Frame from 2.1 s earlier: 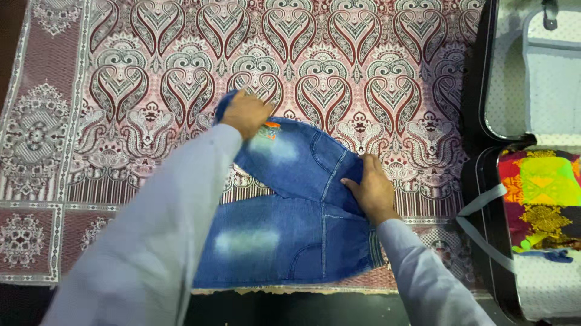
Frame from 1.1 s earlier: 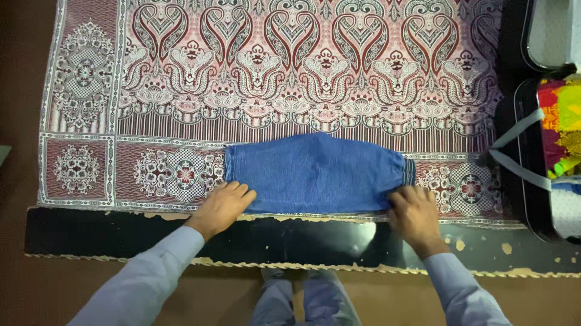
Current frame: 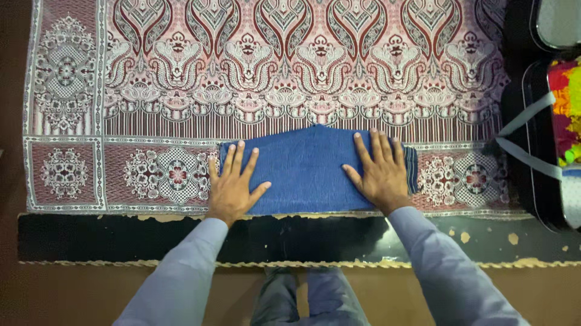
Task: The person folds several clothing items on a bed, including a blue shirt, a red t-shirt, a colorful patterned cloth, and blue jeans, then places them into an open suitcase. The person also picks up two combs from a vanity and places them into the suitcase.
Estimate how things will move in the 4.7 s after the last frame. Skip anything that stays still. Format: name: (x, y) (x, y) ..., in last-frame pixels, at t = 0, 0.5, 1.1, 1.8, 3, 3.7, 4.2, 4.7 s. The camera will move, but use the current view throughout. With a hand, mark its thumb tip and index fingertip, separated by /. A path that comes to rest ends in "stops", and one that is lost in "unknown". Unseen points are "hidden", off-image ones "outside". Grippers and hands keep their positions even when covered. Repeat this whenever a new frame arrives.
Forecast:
blue denim jeans: (313, 172) (311, 162) (295, 159) (295, 165) (397, 266) outside outside outside
left hand: (270, 183)/(255, 148) (247, 169)/(241, 138) (285, 157)/(281, 141) (284, 181)/(271, 149) (334, 285)/(329, 247) outside outside outside
right hand: (345, 166)/(360, 132) (393, 163)/(400, 151) (285, 182)/(297, 151) (296, 170)/(308, 139) (486, 294)/(481, 263) outside outside outside

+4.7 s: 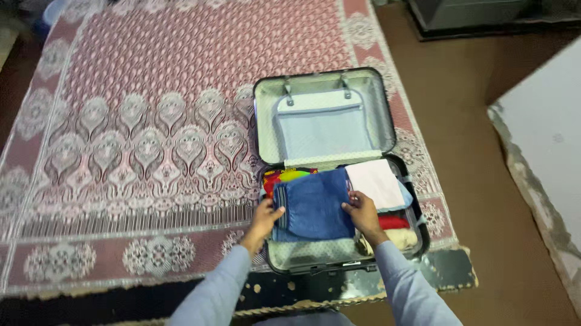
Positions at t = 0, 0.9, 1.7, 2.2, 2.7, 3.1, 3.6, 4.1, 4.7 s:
blue denim jeans: (313, 206) (318, 192) (317, 189) (309, 184) (309, 184) (309, 184) (309, 184) hidden hidden
left hand: (284, 207)/(275, 199) (320, 195)/(307, 170) (313, 194)/(296, 168) (223, 209)/(225, 181) (262, 214)/(264, 181) (440, 185)/(419, 152) (562, 105)/(526, 90) outside outside
right hand: (343, 204)/(345, 194) (323, 191)/(328, 169) (329, 191)/(336, 169) (477, 247)/(459, 212) outside outside outside outside outside

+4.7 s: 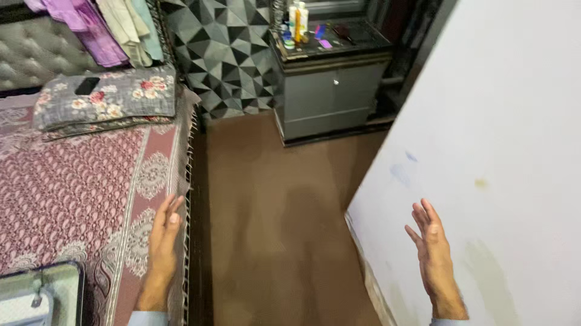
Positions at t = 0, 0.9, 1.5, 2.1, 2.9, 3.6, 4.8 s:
blue comb: (320, 32) (320, 32) (320, 32) (320, 32) (356, 17) (365, 11) (299, 1)
left hand: (172, 215)/(169, 195) (246, 58)/(245, 53) (284, 20)/(280, 19) (310, 2)/(309, 1) outside outside outside/(279, 0)
right hand: (434, 222)/(424, 201) (369, 58)/(374, 55) (358, 17)/(364, 10) (351, 11)/(359, 4) (351, 27)/(360, 26) (365, 23)/(367, 27) outside

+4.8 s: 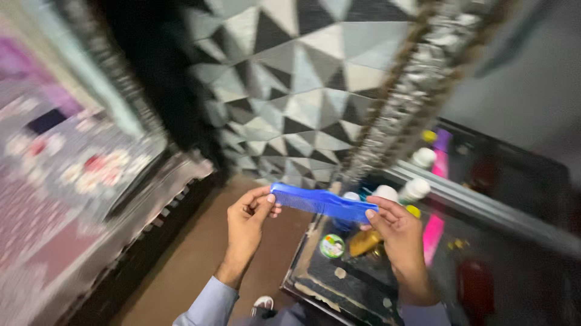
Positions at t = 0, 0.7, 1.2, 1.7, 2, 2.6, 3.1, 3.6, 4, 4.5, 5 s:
blue comb: (323, 203) (130, 303) outside outside outside outside outside outside outside outside hidden
left hand: (271, 198)/(273, 189) outside outside outside outside outside outside outside outside outside outside
right hand: (368, 214)/(367, 200) (183, 262)/(175, 246) outside outside outside outside outside outside outside outside outside

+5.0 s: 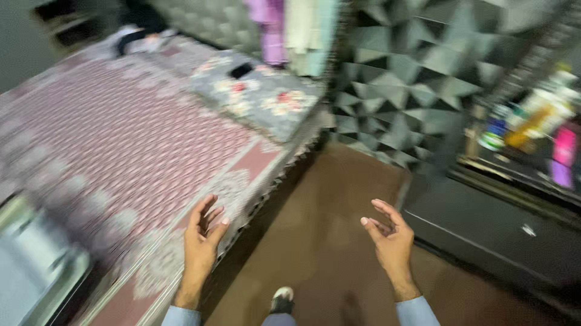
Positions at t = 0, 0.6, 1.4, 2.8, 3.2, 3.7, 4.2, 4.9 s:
pink comb: (565, 147) (565, 147) (565, 147) outside (565, 123) (462, 115) (348, 146) (169, 233)
left hand: (225, 222)/(210, 197) (392, 133)/(396, 113) (572, 166)/(573, 149) outside (578, 94)/(573, 95) (459, 102)/(460, 105) (317, 156)/(319, 154) (141, 270)/(127, 270)
right hand: (364, 220)/(373, 202) (507, 202)/(529, 195) outside outside outside (517, 104)/(508, 99) (392, 128)/(388, 123) (190, 183)/(181, 184)

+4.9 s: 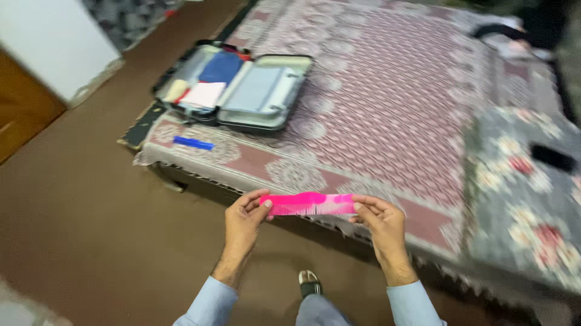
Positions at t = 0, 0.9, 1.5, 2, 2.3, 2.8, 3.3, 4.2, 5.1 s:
pink comb: (307, 205) (227, 116) (238, 104) (248, 112) (251, 107) (253, 107) (255, 107) (280, 91) (256, 95)
left hand: (269, 203)/(267, 191) (222, 135)/(225, 135) (242, 117)/(247, 115) (253, 125)/(257, 123) (253, 121)/(258, 121) (253, 122)/(258, 122) (253, 121)/(259, 121) (263, 100)/(265, 102) (251, 98)/(253, 93)
right hand: (359, 207)/(355, 197) (246, 101)/(249, 94) (259, 106)/(259, 101) (258, 113)/(258, 110) (260, 108)/(260, 108) (275, 81)/(275, 81) (285, 69)/(285, 68) (278, 98)/(280, 97) (267, 105)/(264, 99)

